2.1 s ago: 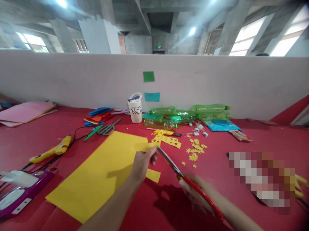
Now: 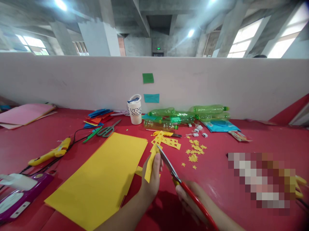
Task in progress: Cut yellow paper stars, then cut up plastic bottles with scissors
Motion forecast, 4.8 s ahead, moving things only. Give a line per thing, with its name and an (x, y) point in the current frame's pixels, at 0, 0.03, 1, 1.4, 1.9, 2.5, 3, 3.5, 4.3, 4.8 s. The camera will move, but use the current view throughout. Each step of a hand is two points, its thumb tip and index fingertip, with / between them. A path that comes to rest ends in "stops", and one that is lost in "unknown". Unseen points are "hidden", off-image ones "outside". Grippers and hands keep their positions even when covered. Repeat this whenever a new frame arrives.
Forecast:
yellow paper strip: (151, 163) (151, 163) (142, 145) (143, 143) (144, 141) (149, 137) stops
left hand: (158, 155)/(162, 166) (157, 155)/(162, 166) (151, 148)/(155, 153) (153, 147)/(154, 156) (153, 147)/(155, 153) stops
right hand: (175, 184)/(183, 200) (175, 184)/(183, 200) (174, 181)/(183, 196) (176, 182)/(185, 195) stops

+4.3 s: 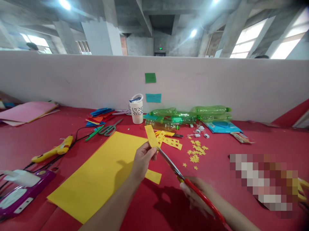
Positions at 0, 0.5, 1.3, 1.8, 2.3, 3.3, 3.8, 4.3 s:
yellow paper strip: (152, 137) (151, 137) (151, 147) (151, 148) (151, 148) (159, 135) (165, 138) (166, 140)
left hand: (155, 147)/(156, 152) (155, 148)/(156, 152) (159, 151)/(160, 159) (159, 150)/(160, 158) (159, 151)/(159, 160) (154, 147)/(153, 148) (157, 148)/(156, 152) (156, 148)/(155, 153)

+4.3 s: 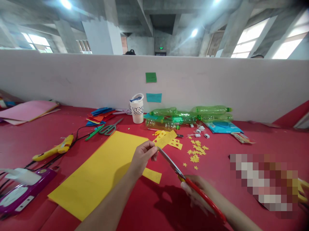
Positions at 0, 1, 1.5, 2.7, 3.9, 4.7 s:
yellow paper strip: (166, 139) (163, 137) (160, 137) (158, 137) (167, 153) (168, 155)

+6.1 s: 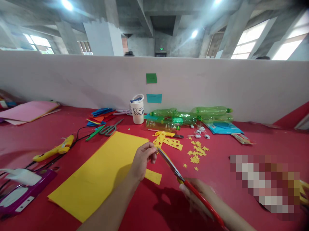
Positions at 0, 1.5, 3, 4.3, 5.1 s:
red-handled scissors: (183, 180) (183, 179) (198, 159) (209, 157) (191, 160)
yellow paper strip: (167, 157) (171, 145) (180, 173) (192, 164) (166, 148)
left hand: (156, 148)/(156, 154) (159, 150)/(159, 159) (168, 163)/(168, 168) (190, 163)/(190, 164) (168, 148)/(165, 150)
right hand: (177, 184)/(188, 197) (180, 181)/(187, 196) (186, 171)/(191, 172) (192, 160)/(199, 165) (185, 171)/(192, 171)

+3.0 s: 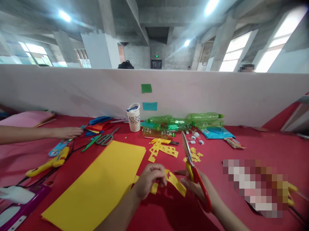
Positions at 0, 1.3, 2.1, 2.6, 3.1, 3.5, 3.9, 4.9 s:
red-handled scissors: (192, 167) (201, 164) (185, 168) (180, 182) stops
yellow paper strip: (175, 182) (186, 172) (161, 158) (158, 161) stops
left hand: (164, 173)/(164, 177) (184, 171)/(184, 172) (163, 157)/(161, 159) (160, 157)/(158, 162) stops
right hand: (181, 180)/(186, 180) (186, 168)/(193, 173) (180, 180)/(186, 180) (178, 189)/(185, 198) (178, 188)/(184, 200) (178, 188)/(184, 202) (177, 190)/(184, 202) (177, 187)/(185, 201)

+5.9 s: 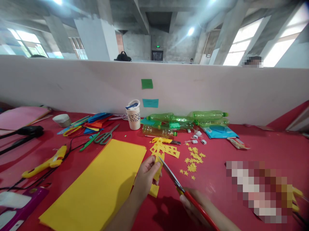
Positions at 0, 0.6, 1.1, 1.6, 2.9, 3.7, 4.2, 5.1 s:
yellow paper strip: (159, 166) (161, 168) (162, 169) (162, 168) (157, 159) (152, 159) stops
left hand: (160, 162)/(158, 168) (160, 162)/(157, 172) (159, 163)/(157, 174) (159, 163)/(157, 173) (162, 164)/(164, 172) (155, 159)/(156, 168) stops

